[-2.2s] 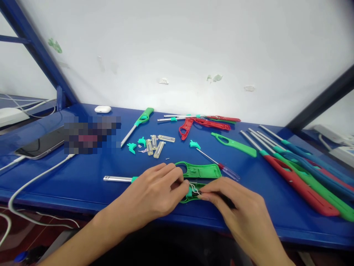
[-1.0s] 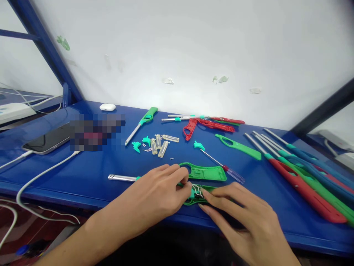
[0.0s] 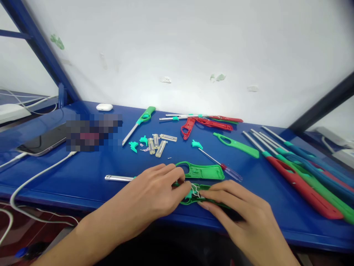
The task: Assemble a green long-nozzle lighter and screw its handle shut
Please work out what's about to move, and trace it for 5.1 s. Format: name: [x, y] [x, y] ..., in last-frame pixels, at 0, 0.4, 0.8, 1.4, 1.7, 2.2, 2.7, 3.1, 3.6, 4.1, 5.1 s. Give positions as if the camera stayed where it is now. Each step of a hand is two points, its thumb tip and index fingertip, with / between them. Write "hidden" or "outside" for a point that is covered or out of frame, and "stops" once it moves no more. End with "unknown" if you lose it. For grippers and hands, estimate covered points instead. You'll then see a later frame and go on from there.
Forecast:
left hand: [169, 186]/[184, 193] [159, 178]/[176, 180] [158, 181]/[166, 183] [157, 180]/[168, 189] [157, 180]/[167, 189] [169, 187]/[194, 193] [181, 187]/[191, 195] [188, 187]/[188, 194] [174, 186]/[195, 192] [150, 157]/[157, 156] [140, 148]/[140, 151]
right hand: [203, 199]/[199, 197] [202, 201]/[198, 189] [202, 201]/[198, 190] [203, 202]/[198, 191] [204, 201]/[200, 198] [205, 201]/[200, 199] [203, 200]/[198, 198] [203, 198]/[198, 196] [205, 199]/[201, 193] [224, 186]/[220, 188] [157, 153]/[163, 150]

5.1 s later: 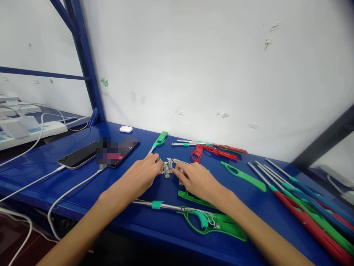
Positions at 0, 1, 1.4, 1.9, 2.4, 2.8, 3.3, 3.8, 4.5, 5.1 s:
clear plastic gas canister: [174, 171] [201, 180] [210, 174] [206, 182] [207, 187] [207, 183] [205, 185] [205, 183] [196, 185] [191, 184]
small white plastic valve lever: hidden [185, 172] [185, 171] [193, 175] [193, 178] [193, 180] [193, 180] [194, 181] [191, 187] [188, 185]
left hand: [156, 170]/[156, 172] [189, 169]/[181, 175] [192, 167]/[181, 177] [194, 173]/[188, 173] [196, 173]/[190, 178] [197, 173]/[190, 181] [200, 174]/[191, 180] [200, 176]/[190, 184] [198, 180]/[188, 195] [198, 179]/[185, 196]
right hand: [173, 176]/[177, 174] [201, 185]/[195, 181] [213, 179]/[204, 174] [206, 188]/[196, 184] [201, 193]/[199, 191] [202, 188]/[201, 186] [200, 188]/[199, 188] [200, 187]/[196, 186] [200, 185]/[203, 195] [205, 188]/[199, 197]

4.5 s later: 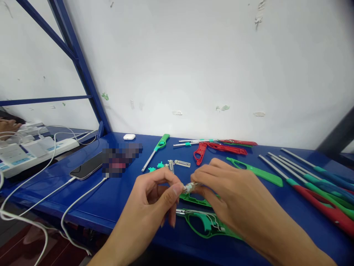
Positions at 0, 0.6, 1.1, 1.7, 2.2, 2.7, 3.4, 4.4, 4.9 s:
clear plastic gas canister: [192, 186] [187, 185] [215, 177] [246, 182] [222, 201] [216, 201] [216, 200] [214, 194] [211, 194]
small white plastic valve lever: [184, 188] [182, 186] [206, 175] [232, 172] [210, 196] [203, 196] [200, 195] [199, 190] [196, 189]
left hand: [186, 181]/[180, 197] [186, 180]/[177, 198] [198, 189]/[195, 208] [197, 208]/[206, 215] [195, 207]/[202, 214] [188, 208]/[204, 220] [206, 225]/[207, 228] [200, 222]/[206, 228] [202, 222]/[212, 225]
right hand: [197, 185]/[199, 196] [204, 188]/[196, 198] [209, 180]/[211, 185] [235, 190]/[247, 196] [226, 209]/[238, 222] [220, 205]/[230, 219] [216, 200]/[231, 220] [218, 196]/[230, 212] [217, 196]/[227, 211]

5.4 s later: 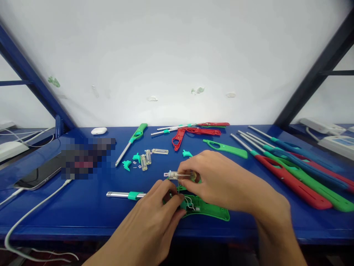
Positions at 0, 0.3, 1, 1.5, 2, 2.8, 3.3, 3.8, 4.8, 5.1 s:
clear plastic gas canister: [182, 176] [181, 176] [180, 171] [178, 173] [178, 173] [180, 173] [182, 177] [197, 176] stops
small white plastic valve lever: [166, 174] [166, 174] [164, 169] [161, 172] [161, 172] [165, 171] [167, 175] [181, 176] [181, 178] [181, 180]
left hand: [176, 207]/[186, 210] [175, 207]/[182, 217] [176, 206]/[183, 211] [174, 206]/[185, 208] [171, 206]/[185, 206] [164, 186]/[169, 189] [173, 183]/[180, 180] [173, 182]/[182, 178] [172, 182]/[181, 180] [172, 184]/[182, 184]
right hand: [185, 178]/[193, 189] [185, 176]/[193, 190] [183, 172]/[191, 185] [181, 174]/[189, 185] [182, 175]/[188, 186] [180, 175]/[191, 186] [178, 181]/[185, 191] [190, 181]/[190, 184] [191, 180]/[187, 180] [191, 182]/[186, 182]

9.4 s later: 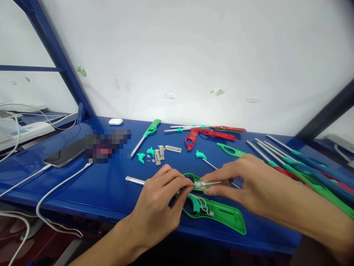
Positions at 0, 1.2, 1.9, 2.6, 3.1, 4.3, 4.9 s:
clear plastic gas canister: [211, 184] [211, 183] [211, 184] [211, 182] [227, 192] [234, 213] [232, 212]
small white plastic valve lever: [196, 184] [196, 183] [195, 184] [195, 182] [210, 191] [215, 208] [214, 208]
left hand: [189, 184]/[196, 187] [188, 184]/[195, 187] [187, 183]/[193, 187] [188, 188]/[194, 189] [187, 191]/[198, 188] [179, 195]/[193, 198] [181, 196]/[193, 199]
right hand: [203, 187]/[198, 185] [205, 188]/[198, 184] [201, 190]/[200, 185] [202, 186]/[200, 188] [219, 195]/[215, 195] [228, 215]/[220, 209] [228, 214]/[217, 205]

